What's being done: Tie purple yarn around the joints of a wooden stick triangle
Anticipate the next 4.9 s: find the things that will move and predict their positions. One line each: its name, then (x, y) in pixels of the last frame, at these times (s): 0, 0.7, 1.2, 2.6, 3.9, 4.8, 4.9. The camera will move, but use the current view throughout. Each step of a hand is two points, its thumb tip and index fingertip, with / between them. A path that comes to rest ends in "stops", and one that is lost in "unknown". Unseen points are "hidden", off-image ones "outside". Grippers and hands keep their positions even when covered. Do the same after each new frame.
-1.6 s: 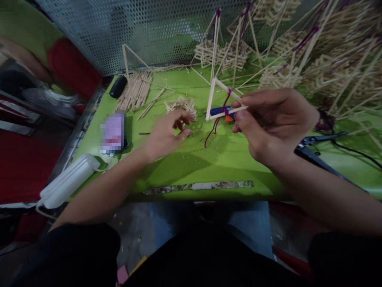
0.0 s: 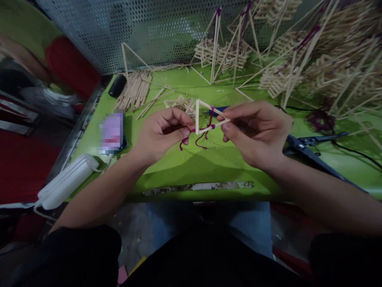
small wooden stick triangle with purple ties: (207, 118) (204, 120) (205, 119) (195, 134) (196, 127) (203, 116) (203, 116)
short strand of purple yarn: (186, 138) (181, 137) (186, 144) (187, 146) (180, 121) (181, 124) (181, 125)
left hand: (194, 131)/(188, 126) (179, 122)/(176, 118) (185, 140)/(187, 137) (196, 148)/(179, 128) (187, 115)/(178, 118) unknown
right hand: (220, 127)/(225, 118) (216, 128)/(219, 120) (218, 128)/(220, 120) (210, 137)/(206, 137) (211, 133)/(209, 135) (217, 127)/(217, 126) (217, 128)/(217, 127)

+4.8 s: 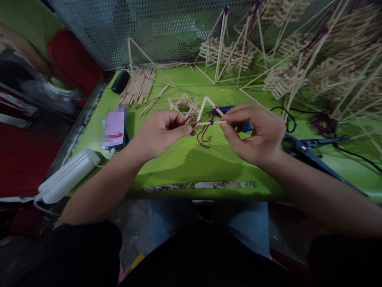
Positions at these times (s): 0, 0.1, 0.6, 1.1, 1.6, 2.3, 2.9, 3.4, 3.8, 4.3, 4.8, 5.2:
small wooden stick triangle with purple ties: (209, 114) (209, 114) (210, 114) (207, 117) (207, 118) (209, 116) (208, 116) (201, 124) (203, 146) (208, 153) (209, 136) (214, 125)
short strand of purple yarn: (189, 121) (189, 121) (188, 119) (188, 118) (190, 122) (188, 118) (190, 123) (188, 118) (199, 138) (205, 142) (206, 126) (206, 119)
right hand: (222, 126)/(223, 125) (222, 126)/(223, 125) (222, 126)/(222, 127) (221, 129)/(220, 130) (222, 130)/(220, 131) (223, 128)/(221, 129) (221, 128)/(219, 128) (216, 134)/(214, 132) (209, 141)/(211, 139) (208, 142)/(213, 147) (221, 120)/(227, 126) (228, 105)/(236, 114)

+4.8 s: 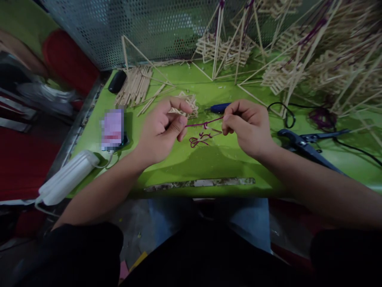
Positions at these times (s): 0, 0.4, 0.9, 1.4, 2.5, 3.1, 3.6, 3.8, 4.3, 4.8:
small wooden stick triangle with purple ties: (207, 133) (212, 122) (210, 134) (213, 139) (213, 121) (213, 120) (215, 116) stops
short strand of purple yarn: (204, 124) (203, 117) (206, 125) (206, 130) (211, 132) (213, 138) (213, 137) (213, 138) stops
left hand: (194, 116)/(188, 114) (189, 111)/(182, 111) (193, 128)/(190, 134) (191, 123)/(188, 132) (203, 146)/(203, 153) (206, 156)/(205, 163) (205, 155)/(204, 162) (206, 157)/(206, 165) (207, 163)/(205, 170) (208, 162)/(204, 169)
right hand: (219, 117)/(225, 123) (225, 102)/(234, 111) (221, 104)/(226, 113) (219, 114)/(223, 121) (213, 126)/(213, 118) (215, 124)/(208, 120) (218, 121)/(209, 117) (218, 123)/(210, 119) (219, 121)/(215, 121) (225, 123)/(222, 123)

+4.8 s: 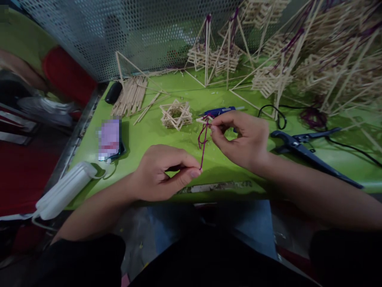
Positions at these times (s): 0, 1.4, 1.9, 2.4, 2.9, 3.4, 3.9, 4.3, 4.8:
small wooden stick triangle with purple ties: (207, 122) (198, 131) (197, 132) (196, 136) (201, 125) (201, 127) (201, 126) (195, 132) (193, 129)
short strand of purple yarn: (204, 147) (194, 154) (194, 154) (196, 155) (192, 148) (189, 154) (186, 159) (185, 164) (182, 166)
left hand: (199, 170)/(196, 176) (200, 147)/(198, 151) (203, 151)/(200, 150) (196, 159)/(192, 166) (194, 147)/(190, 154) (193, 138)/(190, 144) (186, 131)/(182, 140) (201, 139)/(194, 141) (193, 133)/(187, 144)
right hand: (216, 129)/(213, 130) (204, 145)/(200, 147) (203, 146)/(199, 150) (202, 152)/(197, 154) (209, 137)/(203, 138) (212, 139)/(213, 124) (212, 141)/(217, 116) (206, 143)/(207, 115) (203, 149)/(204, 130)

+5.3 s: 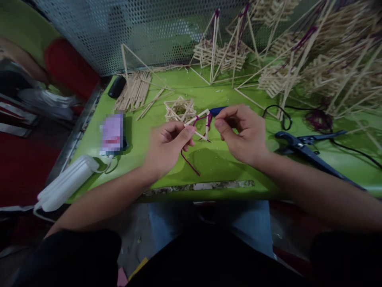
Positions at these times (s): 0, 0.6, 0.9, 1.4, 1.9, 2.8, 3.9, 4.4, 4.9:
small wooden stick triangle with purple ties: (201, 125) (203, 141) (203, 136) (200, 126) (196, 121) (194, 125) (198, 126) (202, 148) (200, 147)
short strand of purple yarn: (186, 158) (190, 161) (190, 159) (190, 158) (192, 155) (201, 143) (200, 139) stops
left hand: (197, 125)/(191, 137) (208, 138)/(201, 146) (206, 132)/(201, 139) (203, 133)/(200, 132) (199, 132)/(194, 128) (200, 135)/(197, 131) (205, 149)/(205, 137) (203, 141)/(204, 139) (208, 142)/(203, 140)
right hand: (217, 119)/(217, 126) (210, 136)/(203, 138) (213, 142)/(213, 142) (206, 151)/(205, 156) (186, 168)/(184, 154) (197, 148)/(202, 155) (208, 140)/(201, 141) (200, 140)/(207, 144) (202, 140)/(205, 143)

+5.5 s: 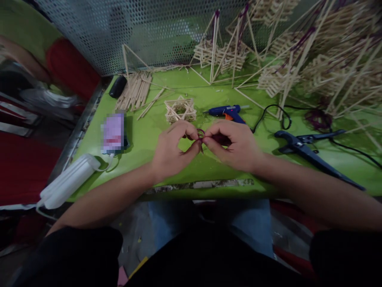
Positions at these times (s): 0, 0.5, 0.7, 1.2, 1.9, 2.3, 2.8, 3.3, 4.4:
small wooden stick triangle with purple ties: (200, 145) (201, 143) (200, 143) (199, 151) (201, 148) (200, 150) (207, 151) (205, 149) (204, 133)
left hand: (197, 141)/(195, 141) (198, 142)/(198, 142) (196, 141)/(197, 139) (200, 142)/(197, 136) (202, 144)/(199, 137) (204, 145)/(200, 136) (207, 145)/(205, 140) (203, 145)/(203, 146) (191, 130)/(182, 135)
right hand: (204, 140)/(205, 144) (204, 144)/(205, 149) (207, 138)/(207, 143) (207, 141)/(207, 145) (205, 140)/(206, 145) (208, 140)/(208, 144) (209, 145)/(209, 148) (210, 144)/(207, 147) (216, 135)/(220, 140)

